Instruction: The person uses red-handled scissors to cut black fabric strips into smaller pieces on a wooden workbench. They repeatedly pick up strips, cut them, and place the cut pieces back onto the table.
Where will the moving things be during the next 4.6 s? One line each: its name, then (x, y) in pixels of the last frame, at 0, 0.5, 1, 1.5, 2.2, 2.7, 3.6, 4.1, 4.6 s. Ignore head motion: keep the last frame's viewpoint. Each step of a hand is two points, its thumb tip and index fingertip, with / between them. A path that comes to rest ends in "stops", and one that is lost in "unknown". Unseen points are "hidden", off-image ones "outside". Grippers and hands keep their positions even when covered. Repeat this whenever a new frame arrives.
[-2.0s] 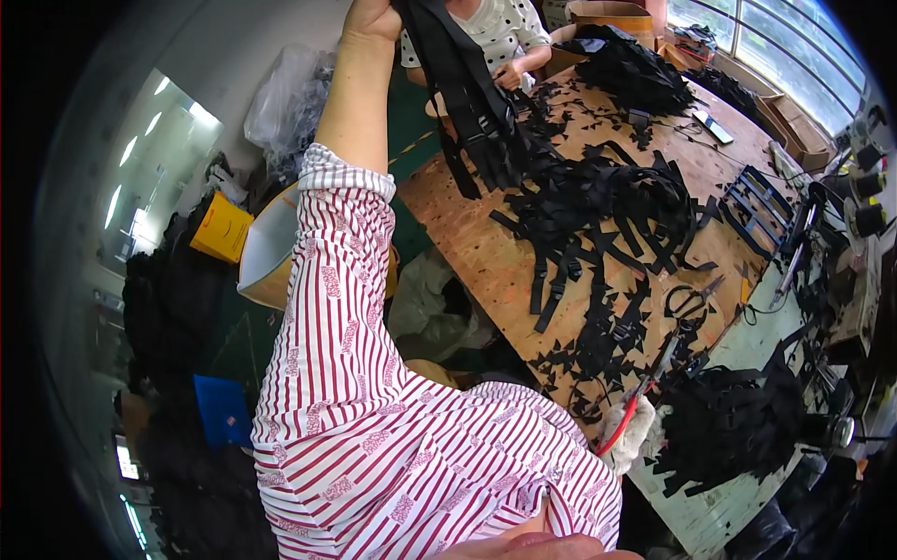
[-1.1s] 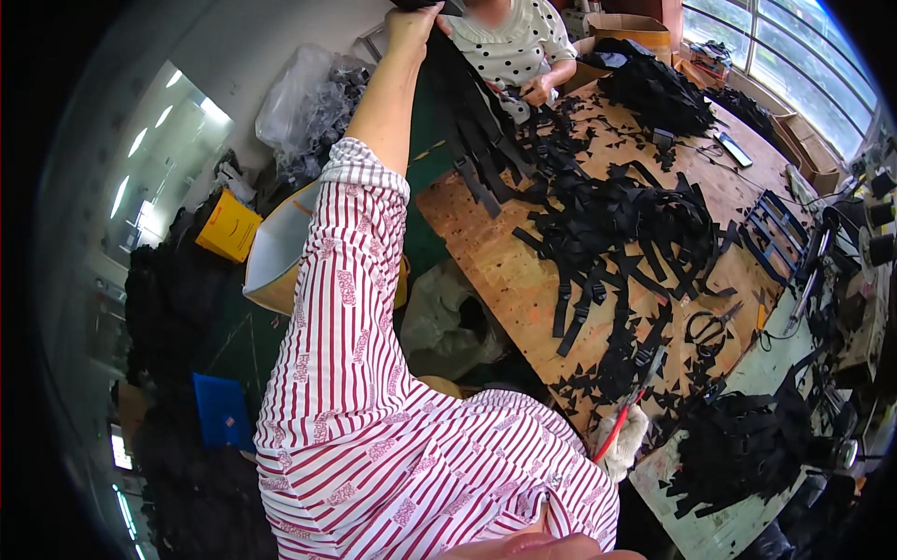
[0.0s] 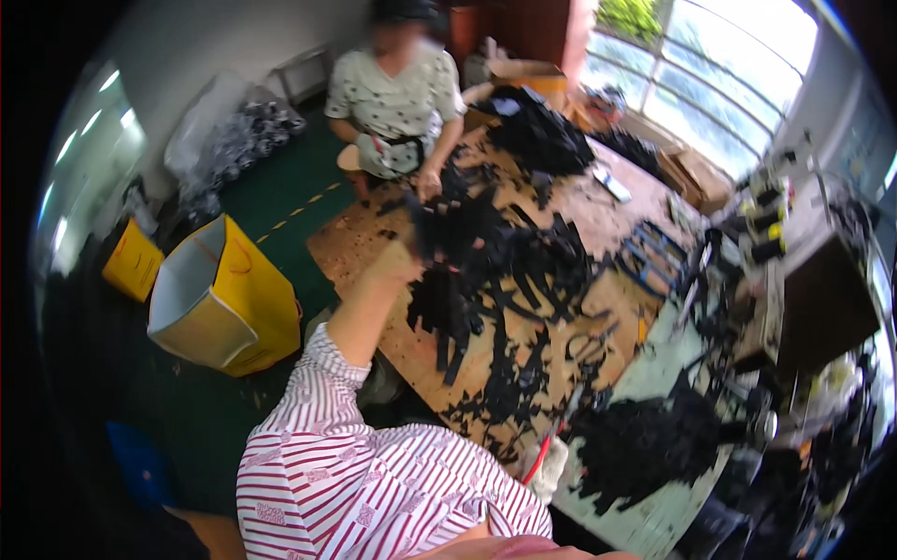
red-handled scissors: (555, 431) (578, 445) (593, 489) (609, 536) (595, 549) (595, 536) (600, 522) (603, 513) (596, 492)
thick bundle of black straps: (446, 259) (497, 266) (578, 352) (653, 403) (647, 439) (643, 429) (643, 439) stops
left hand: (464, 224)/(477, 222) (509, 245)/(528, 236) (607, 331)/(620, 300) (690, 420)/(690, 400) (707, 418)/(705, 416) (699, 408)/(702, 395) (593, 437)/(599, 428) (595, 436)/(600, 429) (541, 446)/(544, 440)
right hand: (538, 449)/(555, 443) (557, 457)/(562, 453) (570, 485)/(583, 484) (602, 538)/(595, 527) (586, 545)/(586, 542) (584, 533)/(584, 528) (581, 516)/(587, 514) (581, 514)/(584, 511) (571, 492)/(577, 486)

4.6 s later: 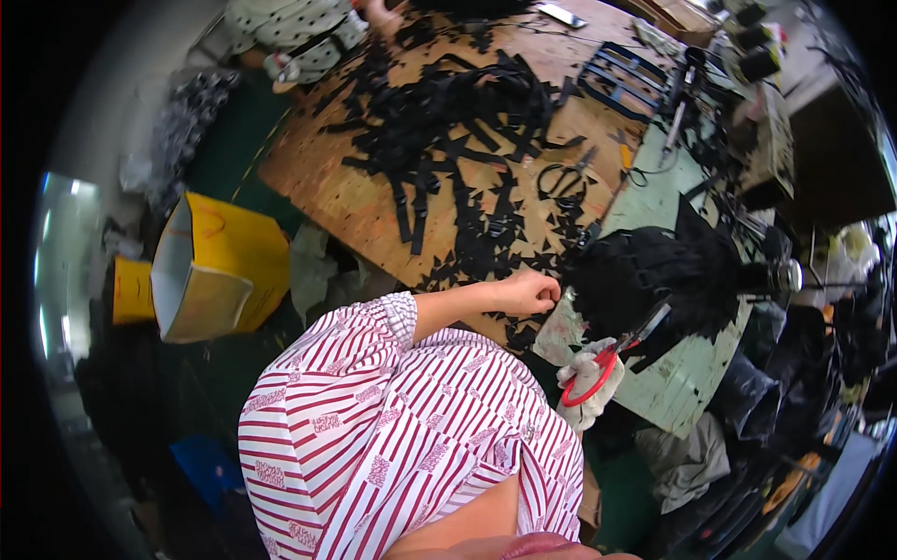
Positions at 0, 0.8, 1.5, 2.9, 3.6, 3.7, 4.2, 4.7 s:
red-handled scissors: (617, 350) (559, 283) (565, 276) (552, 284) (518, 272) (504, 272) stops
left hand: (549, 304)/(552, 297) (480, 201)/(483, 197) (467, 221)/(476, 217) (493, 225)/(481, 205) (437, 208)/(443, 212) (438, 215)/(445, 220) (467, 222)/(472, 227) (475, 228)/(477, 235)
right hand: (587, 352)/(595, 345) (536, 309)/(550, 301) (537, 298)/(546, 297) (534, 301)/(548, 296) (500, 316)/(524, 287) (488, 321)/(514, 289) stops

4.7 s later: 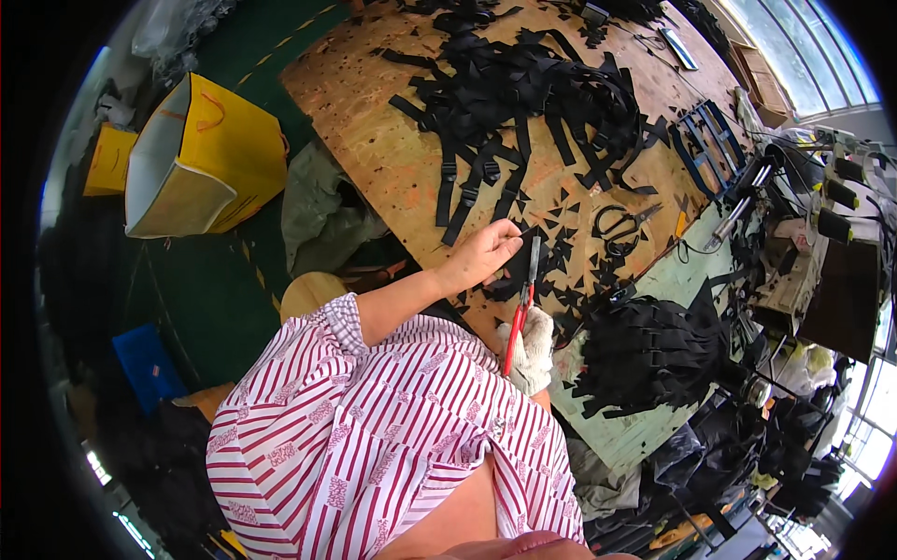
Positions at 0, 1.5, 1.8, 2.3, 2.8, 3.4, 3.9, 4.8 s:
red-handled scissors: (527, 294) (553, 305) (555, 300) (556, 294) (560, 294) (579, 335) (576, 340) (547, 307)
small bunch of black straps with triangular tabs: hidden hidden (462, 129) (509, 180) (494, 229) (562, 257) (584, 230) (548, 247)
left hand: (522, 242)/(520, 246) (463, 214)/(478, 182) (458, 140)/(463, 116) (505, 174)/(506, 167) (487, 213)/(496, 208) (558, 251)/(574, 247) (579, 239)/(586, 231) (561, 256)/(554, 261)
right hand: (498, 327)/(526, 309) (540, 320)/(537, 317) (536, 316)/(540, 314) (540, 302)/(542, 303) (539, 301)/(537, 308) (561, 338)/(563, 337) (558, 347)/(561, 345) (514, 331)/(550, 319)

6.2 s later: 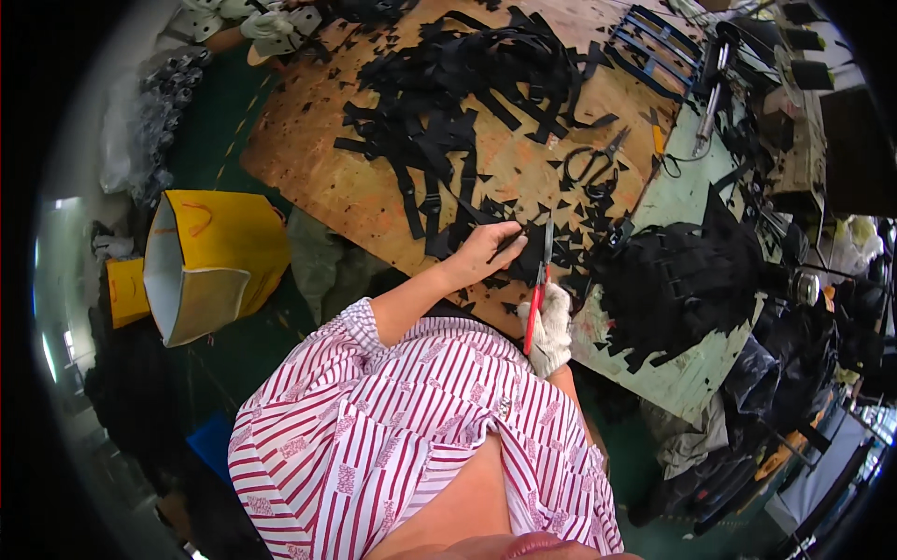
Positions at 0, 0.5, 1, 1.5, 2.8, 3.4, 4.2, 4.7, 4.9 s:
red-handled scissors: (541, 277) (540, 279) (576, 274) (563, 270) (510, 259) (514, 263) (539, 267) (574, 272) (574, 277)
small bunch of black straps with triangular tabs: (510, 242) (511, 248) (485, 221) (399, 149) (433, 194) (471, 226) (456, 226) (309, 186) (345, 166)
left hand: (528, 240)/(515, 252) (526, 245)/(514, 254) (505, 237)/(505, 227) (410, 138)/(410, 136) (455, 194)/(457, 198) (491, 230)/(490, 230) (480, 236)/(478, 226) (339, 186)/(319, 160) (363, 161)/(355, 136)
right hand: (525, 303)/(546, 283) (523, 300)/(532, 289) (558, 287)/(559, 282) (547, 284)/(549, 283) (497, 299)/(518, 275) (494, 302)/(521, 275) (525, 289)/(528, 283) (559, 288)/(559, 283) (559, 292)/(561, 288)

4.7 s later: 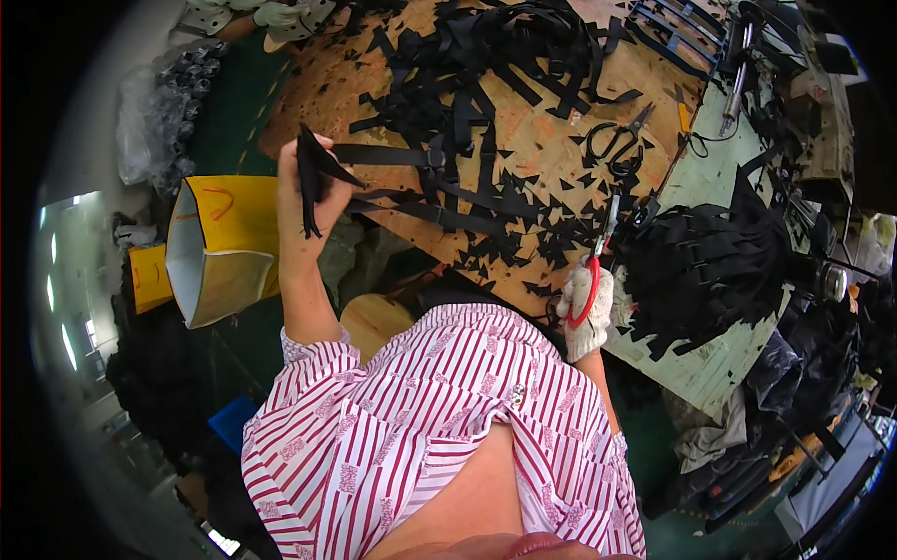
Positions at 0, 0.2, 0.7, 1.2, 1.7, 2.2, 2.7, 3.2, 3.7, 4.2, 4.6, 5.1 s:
red-handled scissors: (597, 252) (598, 257) (609, 273) (591, 260) (581, 256) (588, 264) (547, 244) (537, 244) (541, 246) (545, 253) (540, 250) (549, 246)
small bunch of black straps with triangular tabs: (320, 168) (356, 146) (472, 171) (410, 152) (445, 168) (507, 207) (472, 180) (497, 205) (504, 218) (503, 221) (486, 219) (407, 193)
left hand: (350, 167)/(329, 142) (374, 141)/(365, 117) (487, 186)/(485, 167) (424, 146)/(421, 139) (441, 167)/(448, 149) (490, 210)/(506, 191) (487, 183)/(488, 183) (515, 211)/(509, 215) (520, 221)/(514, 224) (521, 225)/(513, 228) (507, 218)/(499, 223) (430, 188)/(432, 183)
right hand: (581, 268)/(582, 263) (581, 272)/(583, 268) (589, 284)/(591, 280) (575, 277)/(581, 270) (566, 275)/(571, 270) (571, 282)/(577, 277) (529, 284)/(551, 267) (519, 285)/(547, 261) (529, 284)/(542, 267) (535, 283)/(540, 271) (533, 281)/(533, 272) (539, 259)/(537, 266)

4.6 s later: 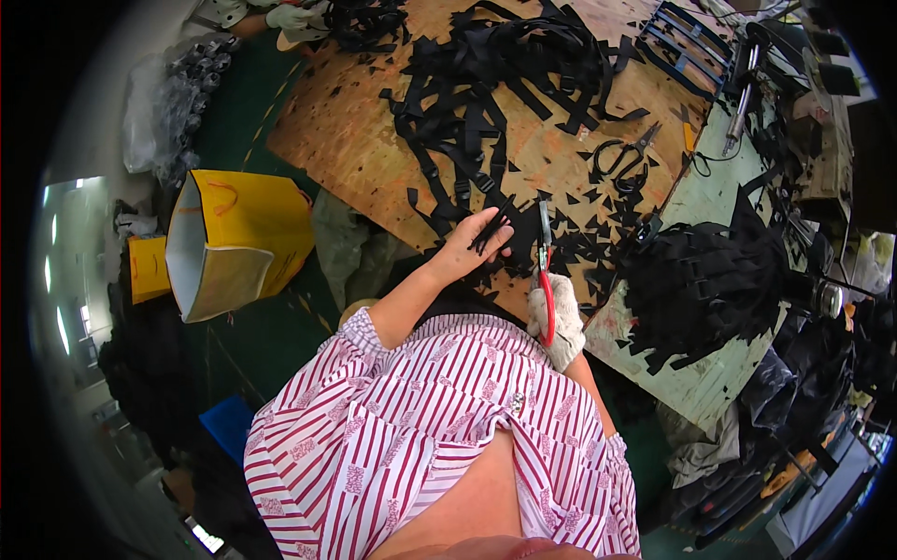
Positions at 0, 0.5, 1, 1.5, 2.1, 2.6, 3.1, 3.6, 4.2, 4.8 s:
red-handled scissors: (544, 263) (553, 259) (534, 255) (543, 262) (576, 258) (567, 264) (557, 263) (563, 264) (539, 253) (544, 255)
small bunch of black straps with triangular tabs: (493, 230) (417, 198) (480, 223) (495, 223) (415, 158) (476, 122) (480, 119) (482, 118) (480, 188) (507, 212)
left hand: (514, 230)/(506, 234) (441, 195)/(442, 190) (500, 223)/(499, 220) (517, 236)/(516, 231) (432, 168)/(426, 147) (477, 134)/(464, 126) (484, 133)/(464, 122) (488, 133)/(476, 126) (497, 200)/(493, 199) (523, 228)/(515, 227)
right hand: (535, 294)/(536, 285) (543, 272)/(540, 279) (528, 290)/(535, 269) (535, 287)/(538, 279) (568, 271)/(557, 278) (554, 279)/(549, 281) (545, 278)/(542, 284) (547, 281)/(544, 288) (525, 296)/(549, 272) (530, 293)/(552, 274)

